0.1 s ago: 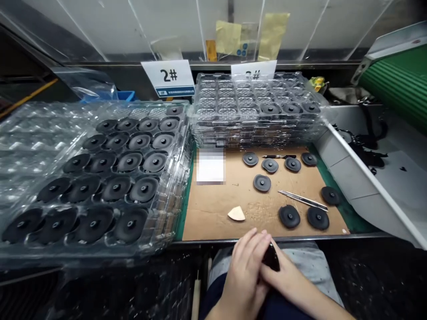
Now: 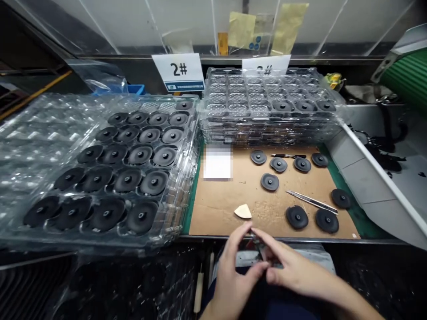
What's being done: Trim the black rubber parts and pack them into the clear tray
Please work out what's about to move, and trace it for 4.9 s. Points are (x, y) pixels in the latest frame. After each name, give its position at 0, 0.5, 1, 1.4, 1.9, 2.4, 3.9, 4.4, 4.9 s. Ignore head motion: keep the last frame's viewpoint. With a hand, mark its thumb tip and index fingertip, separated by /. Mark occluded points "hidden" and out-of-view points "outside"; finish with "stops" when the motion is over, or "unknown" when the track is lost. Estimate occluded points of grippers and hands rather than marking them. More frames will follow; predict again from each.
cream wedge-shaped sponge: (243, 212) (244, 226) (238, 232) (260, 227) (289, 241) (243, 249) (256, 257) (266, 220) (259, 223)
black rubber disc: (259, 246) (215, 230) (244, 246) (269, 256) (277, 249) hidden (258, 241) (267, 240) (255, 242)
left hand: (256, 258)/(247, 225) (204, 237)/(210, 216) (243, 253)/(241, 222) (274, 271)/(265, 227) (275, 268)/(265, 223) unknown
right hand: (258, 262)/(249, 225) (245, 226)/(240, 222) (249, 245)/(234, 240) (288, 261)/(271, 246) (306, 246)/(285, 232) (275, 248)/(256, 238) (270, 262)/(252, 247) (282, 241)/(266, 228) (260, 221)/(245, 217)

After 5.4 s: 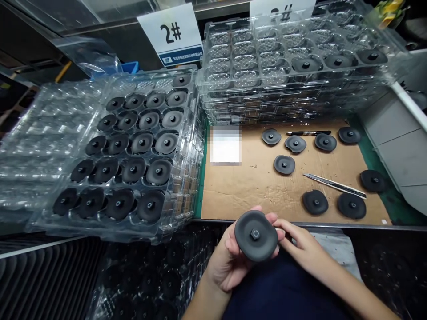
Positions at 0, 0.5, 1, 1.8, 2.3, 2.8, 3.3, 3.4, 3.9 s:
cream wedge-shaped sponge: (264, 222) (255, 227) (236, 239) (249, 230) (262, 206) (294, 207) (238, 225) (247, 204) (252, 194)
black rubber disc: (256, 236) (268, 251) (261, 236) (251, 215) (258, 221) (262, 236) (256, 250) (254, 227) (242, 230)
left hand: (234, 242)/(259, 209) (264, 261)/(271, 233) unknown
right hand: (276, 232)/(267, 227) (276, 248)/(252, 241) (275, 235)/(251, 230) (261, 235)/(243, 226) (288, 224)/(266, 217) (302, 206)/(291, 197) (264, 225)/(243, 219) (264, 206)/(247, 203) (267, 206)/(255, 198)

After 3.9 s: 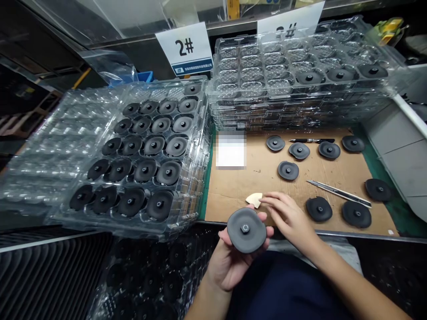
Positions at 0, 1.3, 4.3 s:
black rubber disc: (246, 230) (316, 282) hidden
left hand: (224, 230)/(250, 211) outside/(278, 211) (302, 210)/(306, 202)
right hand: (270, 209)/(259, 201) (342, 300)/(315, 268) outside/(419, 119)

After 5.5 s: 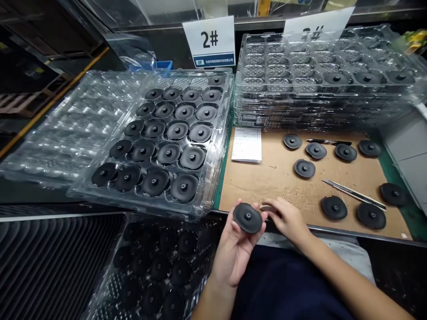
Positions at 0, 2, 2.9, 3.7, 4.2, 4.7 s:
cream wedge-shaped sponge: (268, 209) (325, 175) (296, 186) (329, 216) (321, 203) (303, 196)
black rubber disc: (248, 218) (319, 205) (295, 200) (318, 214) (314, 220) (309, 218)
left hand: (236, 219)/(241, 203) (319, 207)/(310, 188) (306, 210)/(291, 187) (306, 214)/(314, 194) (314, 222)/(310, 201) (311, 212)/(310, 199)
right hand: (270, 209)/(263, 203) (332, 181)/(315, 173) (319, 209)/(298, 197) (331, 213)/(319, 205) (333, 206)/(309, 204) (329, 204)/(306, 201)

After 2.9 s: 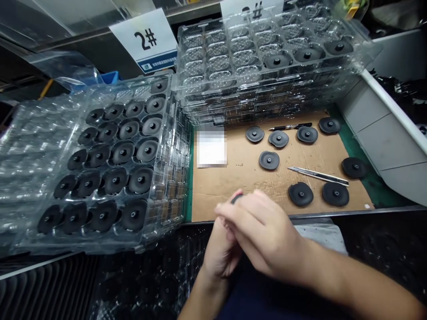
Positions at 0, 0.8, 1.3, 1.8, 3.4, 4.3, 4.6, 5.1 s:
cream wedge-shaped sponge: (220, 208) (286, 214) (253, 215) (227, 218) hidden (239, 191) stops
black rubber disc: (238, 213) (251, 230) (255, 232) (249, 232) (248, 234) (239, 227) (255, 235) (264, 248)
left hand: (241, 226)/(239, 195) (232, 237)/(255, 203) (247, 240)/(259, 206) (244, 229)/(258, 205) (238, 232)/(251, 217) (212, 222)/(249, 206) (265, 265)/(228, 213) (280, 274)/(234, 217)
right hand: (245, 228)/(225, 217) (288, 210)/(279, 202) (268, 216)/(246, 218) (255, 220)/(237, 219) (251, 214)/(234, 219) (270, 216)/(259, 212) (274, 228)/(264, 225) (290, 243)/(283, 228)

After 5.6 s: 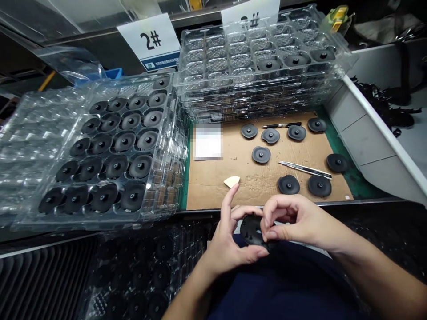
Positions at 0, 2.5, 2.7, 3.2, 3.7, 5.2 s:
cream wedge-shaped sponge: (232, 181) (232, 181) (232, 181) (232, 181) (234, 193) (225, 194)
black rubber disc: hidden outside (329, 127) (208, 190) (198, 205) (242, 215)
left hand: (268, 255)/(234, 187) (253, 212)/(261, 217) (250, 193)/(253, 184) (200, 195)/(204, 180) (186, 213)/(197, 190) (233, 223)/(243, 198)
right hand: (268, 239)/(266, 228) outside (316, 125)/(321, 99) (234, 192)/(232, 171) (231, 193)/(226, 186) (248, 198)/(231, 194)

